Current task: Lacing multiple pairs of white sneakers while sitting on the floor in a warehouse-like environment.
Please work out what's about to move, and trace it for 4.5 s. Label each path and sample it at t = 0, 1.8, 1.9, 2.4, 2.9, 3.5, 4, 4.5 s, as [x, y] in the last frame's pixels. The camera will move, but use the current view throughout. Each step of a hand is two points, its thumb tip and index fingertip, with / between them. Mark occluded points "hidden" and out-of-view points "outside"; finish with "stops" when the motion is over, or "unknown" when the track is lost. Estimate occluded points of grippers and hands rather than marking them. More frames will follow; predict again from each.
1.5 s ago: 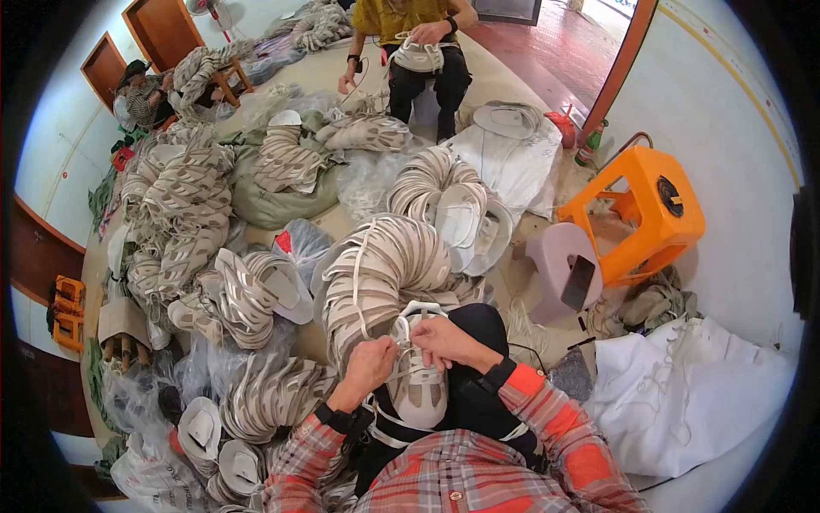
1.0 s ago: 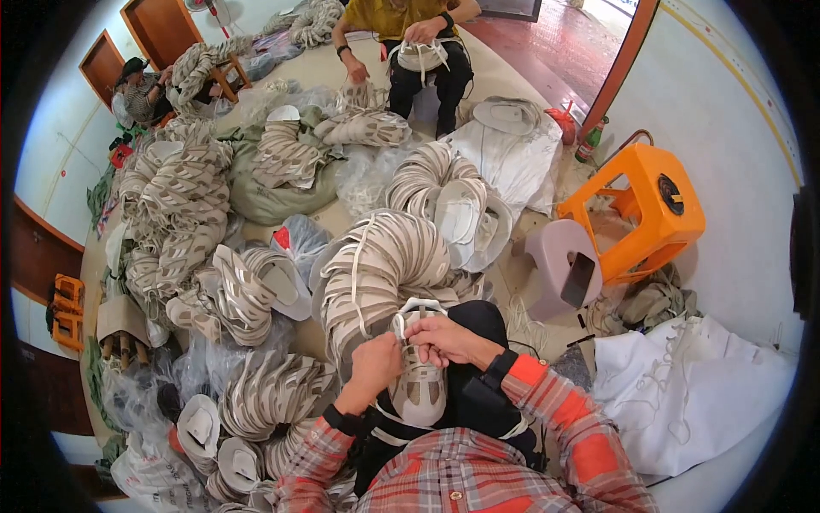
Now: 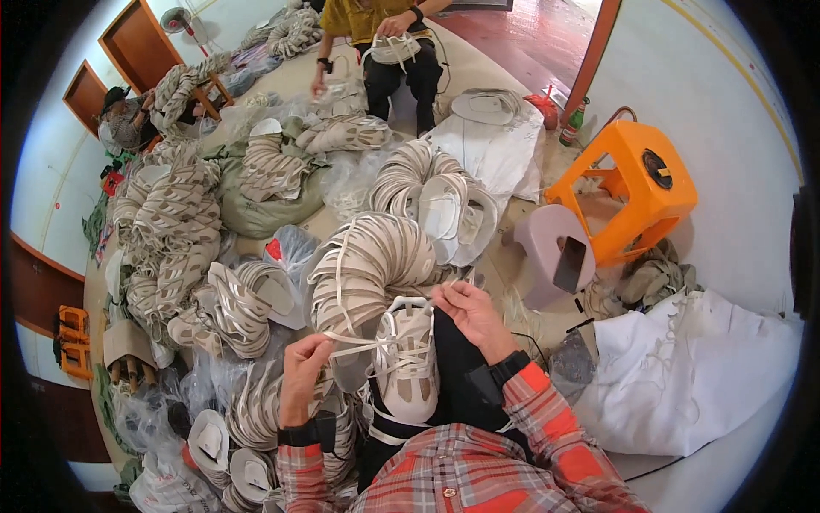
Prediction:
flat cream shoelace: [382, 341] [421, 312] [419, 314] [404, 325] [400, 330] [358, 323] [397, 337] [388, 328]
left hand: [328, 346]/[332, 337] [410, 325]/[408, 319] [405, 321]/[402, 315] [378, 328]/[379, 320] [329, 306]/[325, 314] [210, 246]/[219, 240] [377, 329]/[375, 328] [380, 326]/[375, 328]
right hand: [454, 288]/[446, 284] [434, 337]/[432, 327] [432, 340]/[432, 331] [436, 321]/[436, 310] [442, 352]/[454, 347] [372, 335]/[380, 344] [412, 336]/[410, 330] [393, 327]/[391, 324]

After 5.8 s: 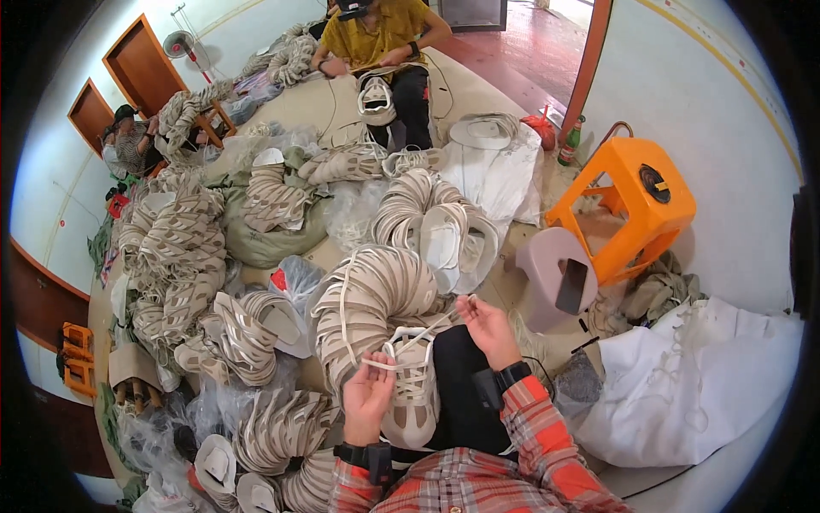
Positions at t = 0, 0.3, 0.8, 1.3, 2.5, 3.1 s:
flat cream shoelace: [410, 351] [402, 367] [395, 359] stops
flat cream shoelace: [343, 305] [343, 305] [343, 305] [296, 406] [299, 437] [382, 397]
left hand: [367, 364]/[370, 357] [387, 388]/[382, 379] [377, 382]/[377, 378] [252, 406]/[253, 404] [250, 352]/[253, 348] [385, 391]/[382, 391]
right hand: [478, 297]/[471, 297] [484, 314]/[481, 309] [436, 364]/[431, 363] [380, 390]/[387, 399] [361, 477]/[361, 471] [404, 399]/[399, 387]

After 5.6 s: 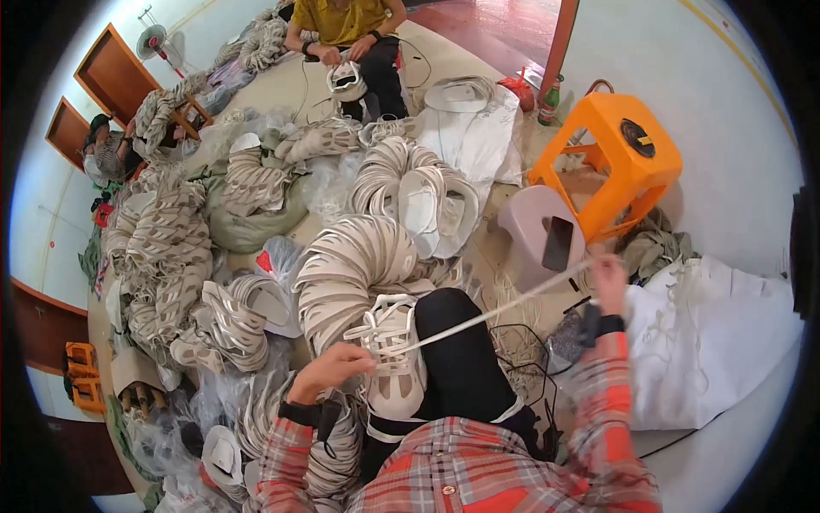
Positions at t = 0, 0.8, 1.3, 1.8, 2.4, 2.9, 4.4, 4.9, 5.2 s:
flat cream shoelace: [442, 335] [417, 350] [424, 341] [415, 350] [399, 357] [290, 365] [384, 351] [389, 350] [392, 352]
left hand: [369, 360]/[369, 367] [397, 351]/[398, 342] [396, 351]/[410, 348] [409, 345]/[410, 346] [363, 353]/[361, 352] [75, 354]/[80, 365] [377, 342]/[371, 340] [386, 340]/[380, 349] [383, 343]/[379, 353]
right hand: [599, 264]/[599, 264] [433, 346]/[428, 340] [420, 353]/[418, 346] [425, 350]/[420, 333] [421, 362]/[430, 352] [403, 332]/[414, 339] [403, 356]/[392, 341] [404, 364]/[391, 340] [403, 345]/[397, 344]

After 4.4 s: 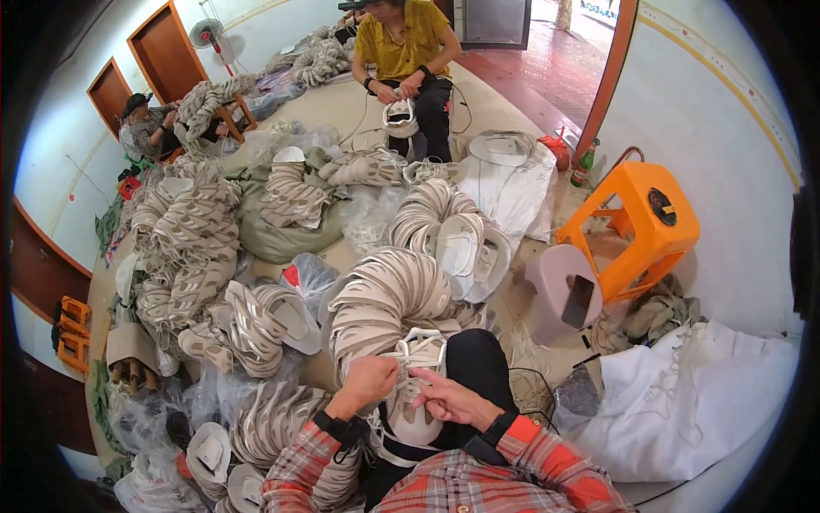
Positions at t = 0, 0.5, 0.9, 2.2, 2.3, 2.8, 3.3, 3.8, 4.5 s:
flat cream shoelace: [404, 381] [409, 381] [411, 383] [444, 361] [459, 365] [536, 355] [378, 393] [417, 378] [418, 378]
left hand: [398, 372]/[391, 370] [405, 372]/[398, 379] [402, 374]/[397, 383] [380, 377]/[382, 385] [377, 377]/[383, 381] [452, 364]/[456, 361] [85, 324]/[91, 307] [401, 373]/[397, 370] [400, 371]/[397, 368]
right hand: [424, 387]/[412, 373] [425, 395]/[412, 372] [424, 377]/[416, 377] [565, 308]/[565, 304] [630, 310]/[630, 302] [738, 272]/[737, 260] [620, 264]/[611, 259] [503, 338]/[498, 338] [469, 366]/[463, 367]

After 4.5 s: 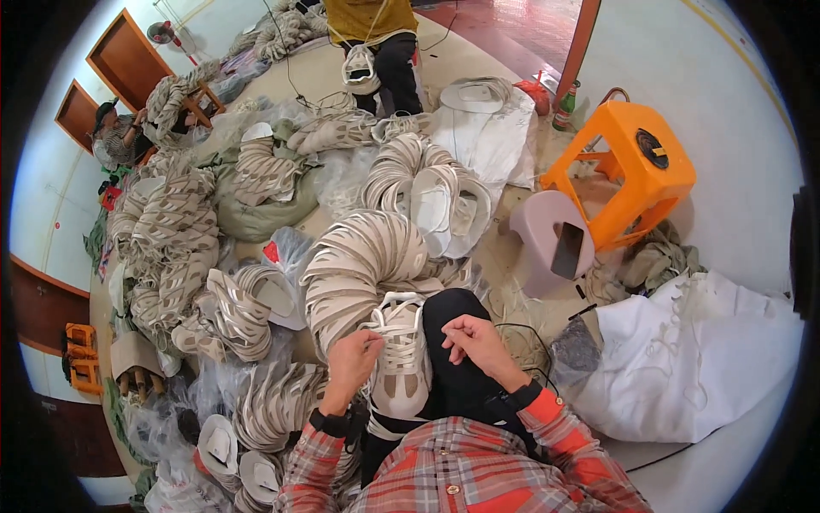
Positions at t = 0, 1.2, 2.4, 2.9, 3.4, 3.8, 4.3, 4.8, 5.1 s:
flat cream shoelace: [398, 346] [402, 337] [408, 338] [486, 326] [414, 336] [412, 334] [412, 332] [418, 332] [401, 333]
left hand: [379, 340]/[377, 337] [390, 339]/[387, 337] [354, 355]/[361, 351] [442, 337]/[441, 328] [402, 337]/[402, 332] [404, 337]/[404, 330] [406, 330]/[409, 333] [401, 328]/[399, 321] [387, 335]/[380, 338]
right hand: [451, 330]/[446, 331] [417, 332]/[414, 325] [449, 337]/[460, 341] [643, 287]/[642, 284] [432, 336]/[430, 335] [425, 339]/[425, 334] [427, 341]/[429, 336] stops

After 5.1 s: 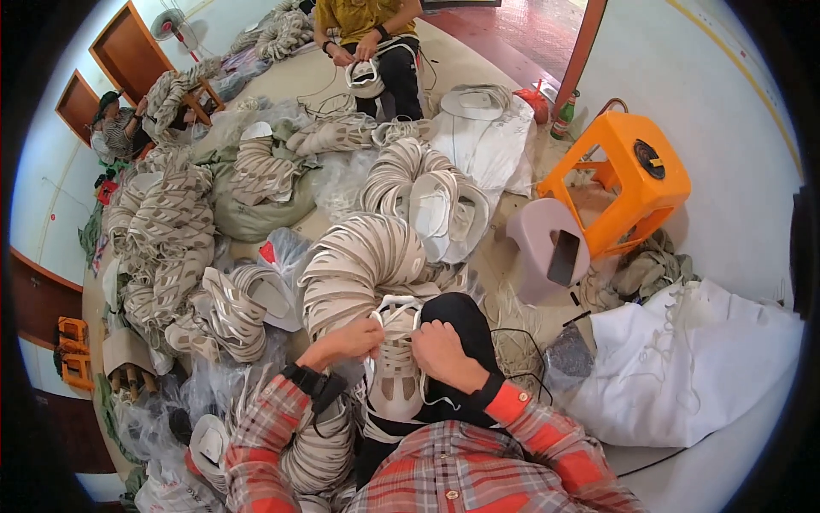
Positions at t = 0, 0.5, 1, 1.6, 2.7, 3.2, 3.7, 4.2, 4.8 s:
flat cream shoelace: [398, 336] [400, 337] [348, 321] [363, 351] [384, 335] [383, 330] [382, 333] [386, 331] [392, 325]
left hand: [384, 339]/[378, 341] [321, 311]/[323, 315] [144, 262]/[146, 269] [341, 327]/[343, 320] [369, 336]/[368, 336] [375, 333]/[372, 337] [375, 334]/[375, 344] [321, 328]/[332, 333] [316, 327]/[313, 309]
right hand: [420, 349]/[422, 345] [464, 336]/[469, 334] [413, 330]/[415, 334] [373, 387]/[372, 381] [400, 338]/[395, 324] [394, 332]/[384, 329] [389, 333]/[385, 337] [445, 298]/[446, 291] [460, 264]/[449, 261]

